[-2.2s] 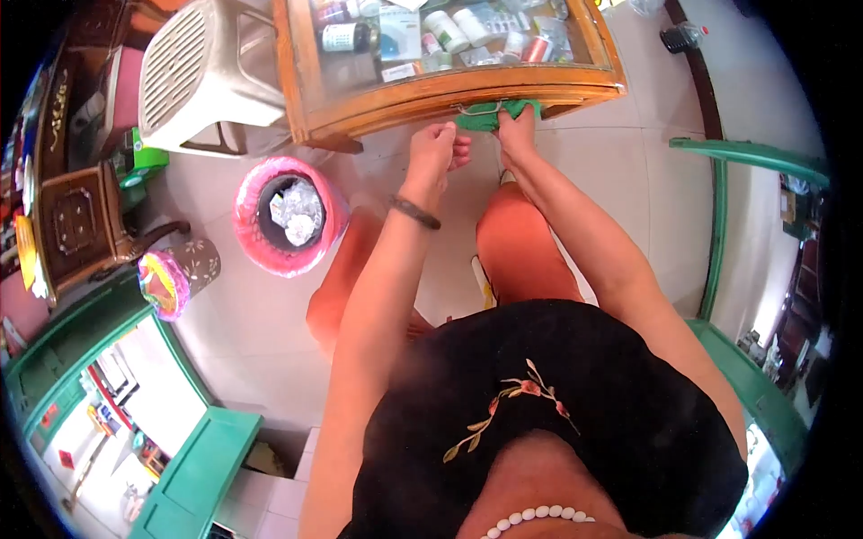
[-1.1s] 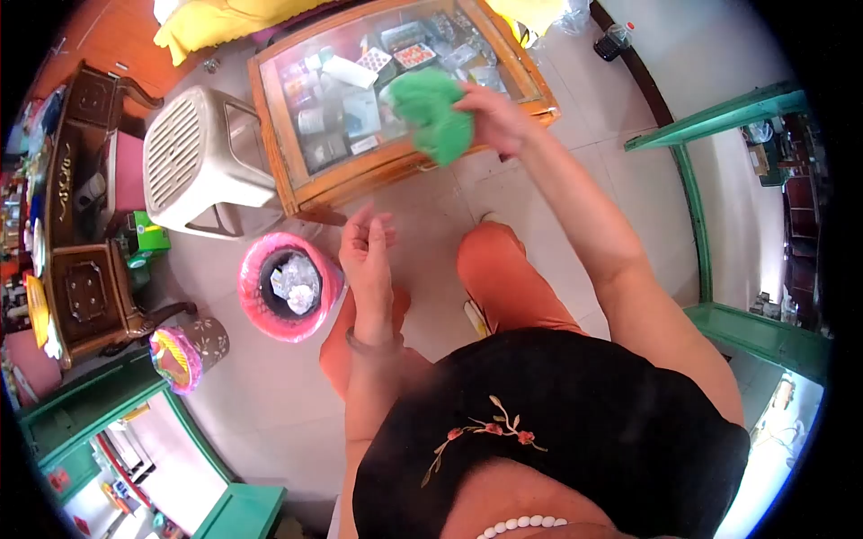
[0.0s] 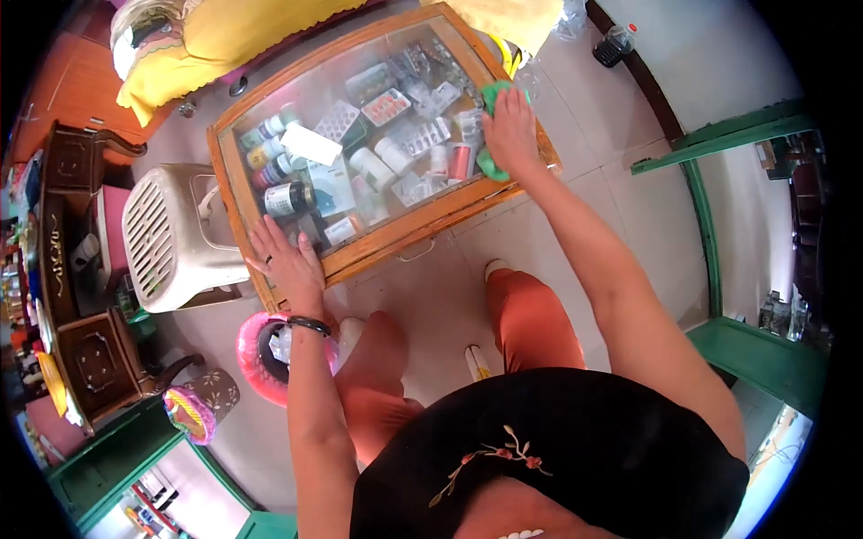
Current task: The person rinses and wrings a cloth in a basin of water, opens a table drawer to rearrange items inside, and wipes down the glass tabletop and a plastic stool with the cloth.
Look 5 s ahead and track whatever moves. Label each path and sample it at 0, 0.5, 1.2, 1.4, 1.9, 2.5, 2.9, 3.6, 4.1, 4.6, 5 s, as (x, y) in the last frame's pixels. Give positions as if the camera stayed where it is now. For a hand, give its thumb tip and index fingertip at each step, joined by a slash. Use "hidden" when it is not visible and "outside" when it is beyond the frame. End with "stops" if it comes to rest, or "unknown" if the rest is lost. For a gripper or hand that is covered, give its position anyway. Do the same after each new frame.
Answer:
green cleaning cloth: (502, 128) (480, 84) (455, 58) (413, 36) (231, 135) (255, 246) (425, 187) (305, 103) (358, 200) (351, 70) (337, 121)
flat white box: (311, 144) (311, 144) (311, 144) (311, 144) (311, 144) (311, 144) (311, 142) (245, 171) (238, 169) (235, 179) (235, 179)
left hand: (299, 234)/(265, 219) (298, 236)/(262, 220) (302, 235)/(267, 216) (305, 233)/(267, 216) (301, 236)/(261, 220) (256, 271)/(220, 253) (300, 187)/(290, 148) (236, 165)/(228, 164) (231, 177)/(213, 168) (274, 247)/(239, 232) (277, 247)/(240, 232)
right hand: (483, 114)/(504, 89) (467, 88)/(476, 60) (441, 40)/(459, 22) (388, 22)/(407, 2) (214, 149)/(210, 123) (282, 285)/(255, 275) (433, 208)/(409, 176) (288, 114)/(281, 89) (372, 218)/(343, 194) (334, 73)/(342, 56) (337, 135)/(324, 116)

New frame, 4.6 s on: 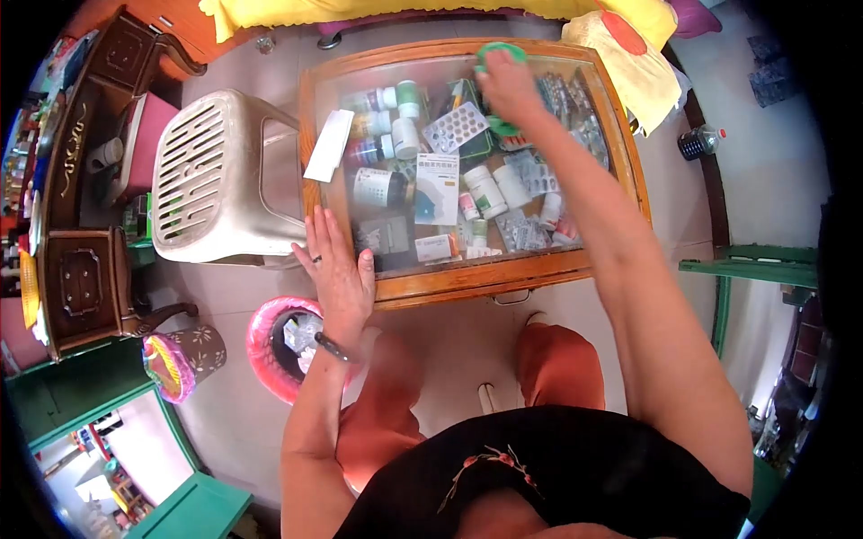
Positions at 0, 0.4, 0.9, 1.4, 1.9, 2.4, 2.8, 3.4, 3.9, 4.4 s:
green cleaning cloth: (502, 81) (481, 132) (448, 104) (550, 218) (445, 156) (596, 120) (428, 104) (487, 156) (614, 176) (664, 309)
right hand: (485, 75)/(496, 61) (476, 147)/(468, 119) (431, 112)/(436, 93) (546, 216)/(544, 184) (443, 160)/(438, 131) (590, 101)/(595, 89) (418, 112)/(414, 91) (484, 152)/(475, 136) (626, 166)/(639, 147) (684, 275)/(691, 270)

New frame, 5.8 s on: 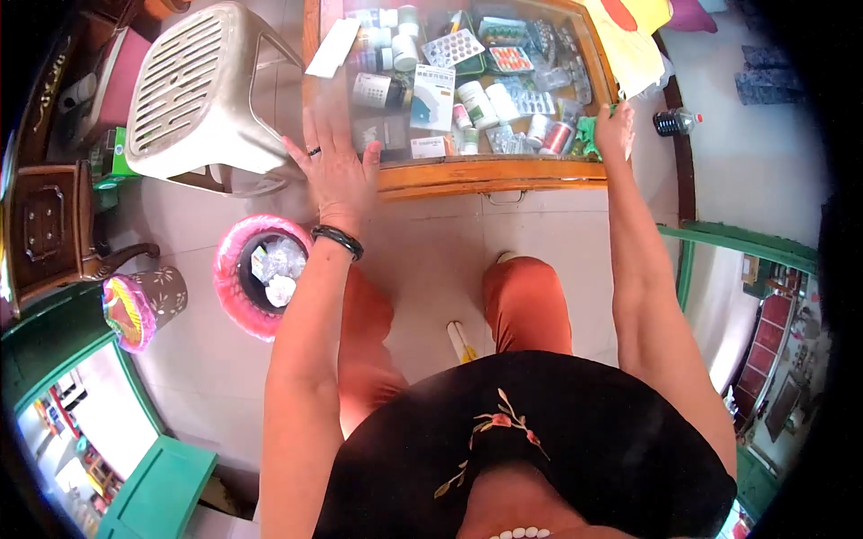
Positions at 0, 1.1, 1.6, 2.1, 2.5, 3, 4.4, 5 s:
green cleaning cloth: (591, 135) (582, 87) (585, 130) (355, 106) (318, 138) (576, 130) (609, 142) (601, 136)
right hand: (596, 104)/(611, 98) (593, 81)/(592, 62) (584, 119)/(597, 106) (337, 129)/(349, 83) (322, 192)/(316, 159) (573, 136)/(576, 111) (618, 158)/(627, 152) (608, 159)/(601, 128)

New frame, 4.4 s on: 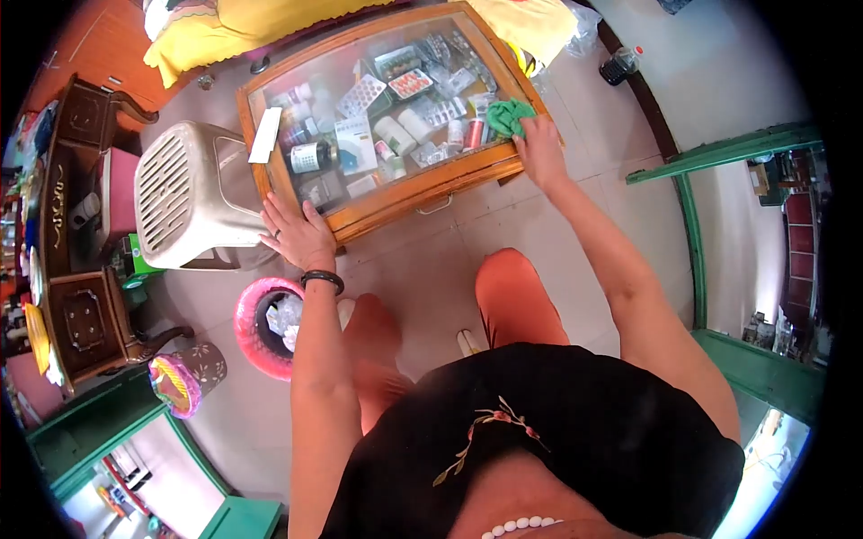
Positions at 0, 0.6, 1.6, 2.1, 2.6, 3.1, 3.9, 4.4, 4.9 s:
green cleaning cloth: (510, 117) (502, 116) (341, 168) (436, 34) (472, 86) (517, 108) (481, 52) (294, 58) (281, 71)
flat white box: (264, 135) (264, 135) (264, 135) (264, 135) (264, 135) (264, 135) (268, 133) (275, 130) (235, 121)
left hand: (304, 202)/(271, 193) (309, 202)/(276, 189) (309, 201)/(272, 189) (308, 199)/(272, 187) (310, 201)/(275, 188) (306, 201)/(273, 188) (268, 163)/(242, 152) (259, 159)/(250, 160) (238, 146)/(234, 150)
right hand: (524, 128)/(531, 118) (519, 133)/(497, 109) (359, 183)/(337, 168) (420, 48)/(418, 33) (475, 104)/(458, 88) (507, 131)/(504, 105) (485, 60)/(480, 47) (293, 69)/(285, 56) (280, 85)/(269, 74)

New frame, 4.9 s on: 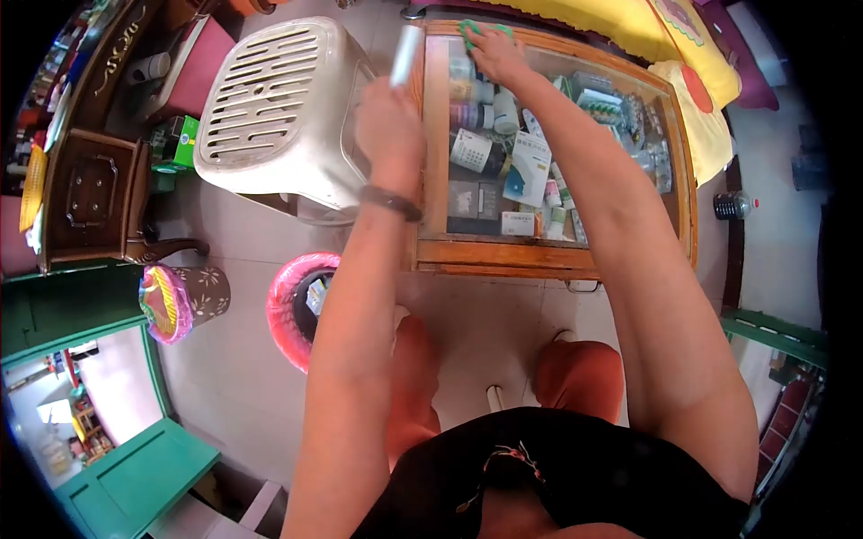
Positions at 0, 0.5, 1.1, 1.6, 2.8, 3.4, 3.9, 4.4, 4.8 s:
green cleaning cloth: (481, 35) (429, 160) (664, 246) (543, 165) (619, 229) (459, 30) (528, 124) (591, 259) (522, 257)
flat white box: (405, 57) (389, 79) (438, 123) (431, 128) stops
left hand: (409, 92)/(397, 92) (398, 111)/(384, 111) (459, 160)/(425, 119) (438, 194)/(400, 166) (453, 204)/(411, 167) (456, 200)/(410, 165) (461, 202)/(414, 169) (413, 201)/(379, 174) (429, 253)/(395, 224)
right hand: (473, 50)/(464, 29) (428, 194)/(403, 167) (656, 269)/(655, 238) (548, 189)/(548, 168) (625, 250)/(616, 225) (444, 45)/(449, 37) (663, 167)/(663, 149) (558, 281)/(582, 247) (531, 286)/(511, 258)

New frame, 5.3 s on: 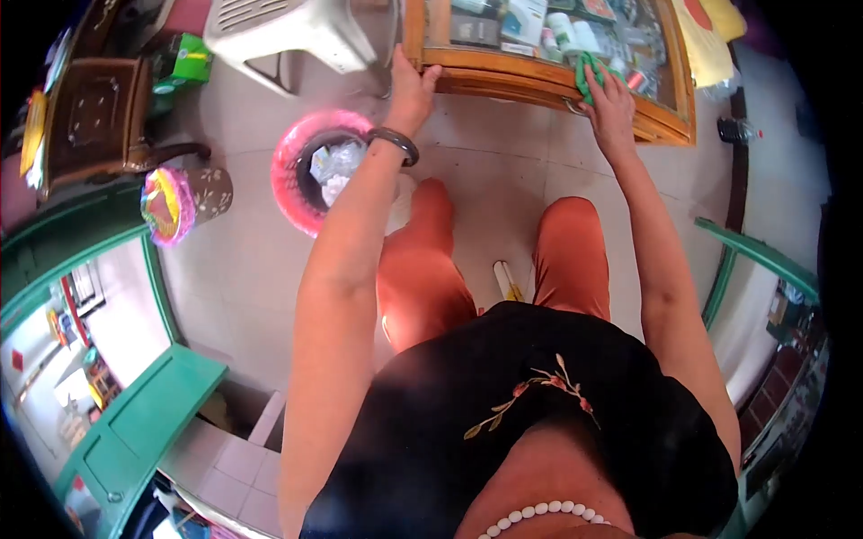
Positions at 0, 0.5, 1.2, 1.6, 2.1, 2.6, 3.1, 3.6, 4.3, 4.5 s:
green cleaning cloth: (588, 77) (588, 47) (587, 51) (651, 170) (709, 251) (698, 308) (568, 360) (601, 270) outside (268, 10)
wooden glass-top table: (556, 24) (551, 13) outside stops
left hand: (441, 66)/(412, 43) (440, 32)/(413, 14) (456, 74)/(408, 43) (432, 164)/(376, 124) (626, 299)/(604, 214) (587, 353)/(595, 274) (574, 339)/(548, 277) (384, 169)/(340, 153) (248, 53)/(262, 54) (237, 53)/(257, 45)
right hand: (584, 101)/(588, 66) (586, 70)/(584, 37) (601, 84)/(589, 52) (649, 180)/(650, 168) (731, 258)/(721, 237) (723, 314)/(710, 288) (573, 355)/(555, 329) (636, 262)/(608, 246) outside (301, 5)/(273, 7)

